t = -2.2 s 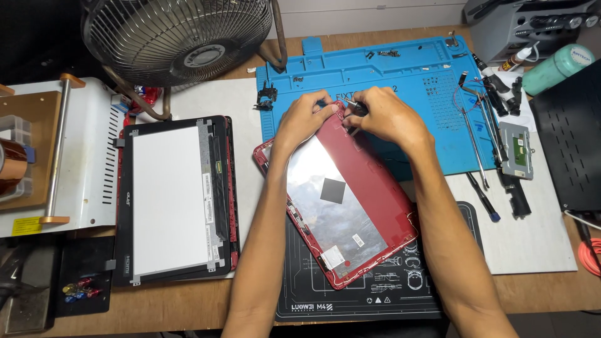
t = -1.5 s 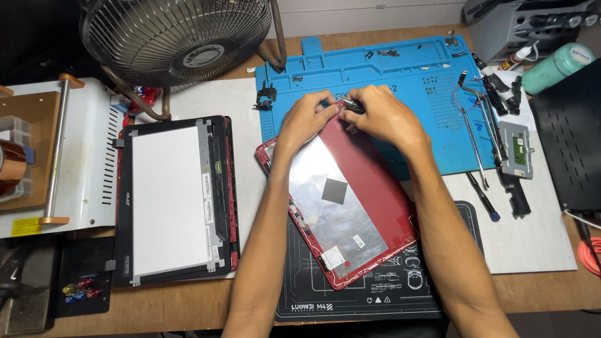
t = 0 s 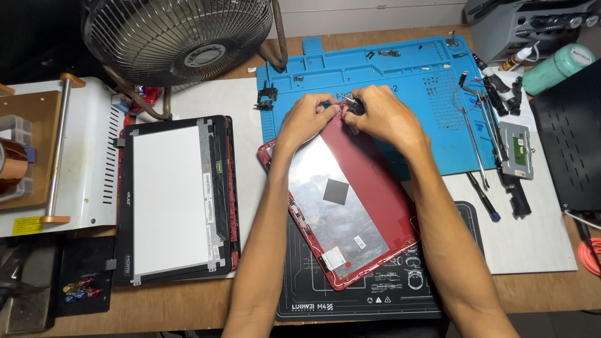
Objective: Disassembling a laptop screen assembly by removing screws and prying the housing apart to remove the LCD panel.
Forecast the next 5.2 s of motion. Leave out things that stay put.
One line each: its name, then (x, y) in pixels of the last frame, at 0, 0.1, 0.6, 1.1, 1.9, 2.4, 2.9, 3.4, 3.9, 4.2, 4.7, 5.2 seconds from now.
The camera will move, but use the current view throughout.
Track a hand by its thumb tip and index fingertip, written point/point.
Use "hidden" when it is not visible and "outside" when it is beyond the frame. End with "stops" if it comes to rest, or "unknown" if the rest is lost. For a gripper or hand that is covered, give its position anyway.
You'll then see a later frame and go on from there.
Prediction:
small black-handled screwdriver: (354, 104) (355, 103) (359, 98) stops
left hand: (335, 111)/(341, 108) (337, 111)/(342, 108) (337, 112)/(343, 111) (332, 115)/(344, 109) (339, 117)/(351, 114) (342, 110)/(354, 108) (341, 110)/(351, 114) stops
right hand: (346, 119)/(354, 118) (347, 117)/(355, 116) (351, 113)/(357, 113) (360, 112)/(362, 104) (351, 111)/(357, 107) (351, 107)/(360, 105) (352, 107)/(355, 106) (351, 107)/(359, 109) (351, 111)/(360, 112) (352, 111)/(359, 112) (352, 108)/(359, 108) (353, 106)/(359, 107)

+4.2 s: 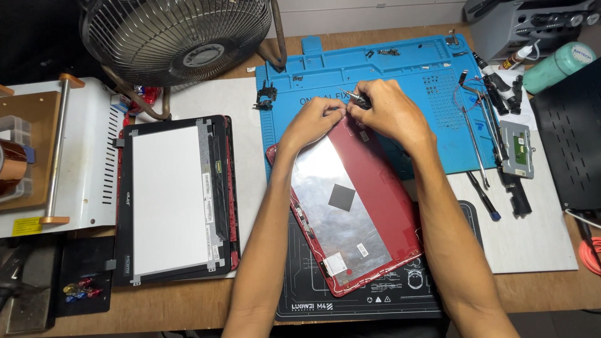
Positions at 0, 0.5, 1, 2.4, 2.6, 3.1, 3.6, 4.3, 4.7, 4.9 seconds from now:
left hand: (341, 112)/(351, 117) (340, 112)/(350, 116) (335, 115)/(351, 116) (340, 116)/(351, 113) (339, 118)/(351, 116) (339, 120)/(352, 118) (342, 124)/(354, 122) stops
right hand: (351, 111)/(359, 111) (351, 108)/(358, 108) (352, 106)/(358, 107) (354, 113)/(355, 105) (362, 107)/(362, 102) (364, 111)/(365, 108) (359, 121)/(361, 117) (359, 122)/(363, 118) (353, 127)/(357, 119) (350, 127)/(356, 118)

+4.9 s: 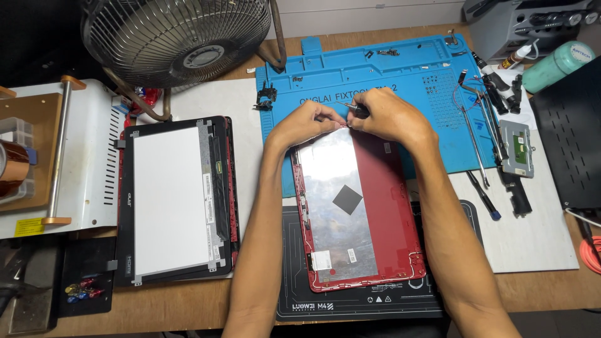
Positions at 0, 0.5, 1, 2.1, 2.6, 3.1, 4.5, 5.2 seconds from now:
small black-handled screwdriver: (359, 110) (357, 110) (357, 110) (363, 110) (363, 110) (362, 112) (361, 109) (374, 105)
right hand: (350, 127)/(356, 118) (348, 129)/(356, 122) (350, 130)/(352, 117) (360, 128)/(362, 118) (358, 132)/(363, 118) (354, 130)/(364, 125) (352, 128)/(364, 123) (366, 123)/(377, 119)

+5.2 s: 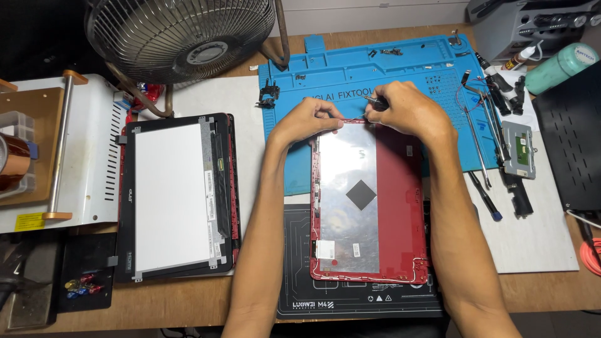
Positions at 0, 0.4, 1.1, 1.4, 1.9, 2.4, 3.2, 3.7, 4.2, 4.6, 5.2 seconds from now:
small black-handled screwdriver: (377, 103) (377, 104) (364, 109) (362, 108) (382, 92) (386, 66) (365, 103) stops
right hand: (369, 121)/(379, 118) (372, 123)/(379, 118) (360, 127)/(363, 113) (360, 129)/(361, 110) (370, 99)/(375, 101) (384, 70)/(374, 81) (362, 127)/(361, 120) (358, 126)/(363, 121) (356, 123)/(365, 121) (355, 129)/(364, 125) (356, 119)/(363, 117)

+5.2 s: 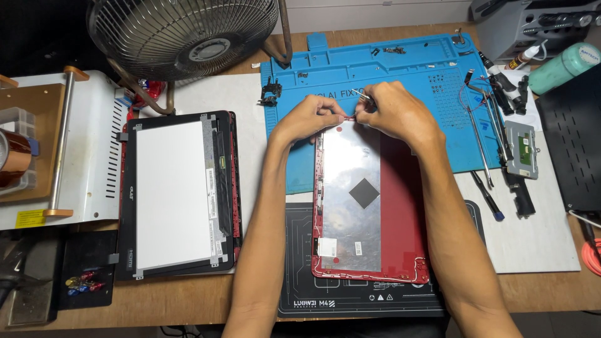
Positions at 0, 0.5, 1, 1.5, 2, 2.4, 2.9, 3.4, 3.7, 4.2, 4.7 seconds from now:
small black-handled screwdriver: (367, 100) (366, 102) (360, 104) (358, 107) (359, 106) (359, 106) (358, 107) (357, 109) (359, 106) (362, 102) (363, 97)
left hand: (342, 120)/(344, 121) (342, 122)/(344, 122) (341, 121)/(344, 122) (341, 121)/(344, 122) (342, 121)/(344, 121) (341, 121)/(344, 122) (341, 121)/(344, 122) (342, 121)/(344, 121) (340, 119)/(344, 122) (337, 113)/(344, 116) (336, 114)/(348, 107)
right hand: (360, 118)/(367, 116) (359, 123)/(361, 111) (352, 123)/(357, 112) (352, 126)/(359, 122) (353, 122)/(360, 119) (353, 121)/(360, 120) (352, 126)/(358, 122) (348, 127)/(357, 125) (351, 121)/(360, 118) (355, 116)/(364, 116) (355, 113)/(361, 111)

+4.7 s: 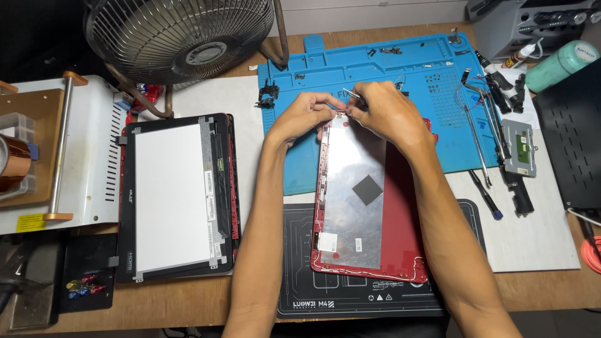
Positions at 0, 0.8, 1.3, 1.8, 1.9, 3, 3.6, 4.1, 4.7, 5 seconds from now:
red laptop screen back cover: (375, 194) (374, 194) (375, 194) (378, 192) (380, 191) (333, 189) (338, 191) stops
small black-handled screwdriver: (359, 98) (356, 99) (358, 99) (368, 89) (372, 89) (382, 97) (384, 96) (383, 78) (373, 92) (372, 91)
left hand: (333, 115)/(344, 108) (333, 115)/(344, 108) (333, 115)/(343, 108) (342, 135)/(337, 129) (342, 131)/(339, 126) (339, 115)/(349, 107) (345, 118)/(349, 112) stops
right hand: (351, 114)/(357, 112) (346, 114)/(356, 113) (348, 114)/(357, 112) (358, 105)/(363, 103) (360, 103)/(365, 103) (378, 114)/(377, 109) (374, 113)/(378, 109) (367, 89)/(371, 85) (369, 111)/(368, 104) (369, 111)/(367, 107)

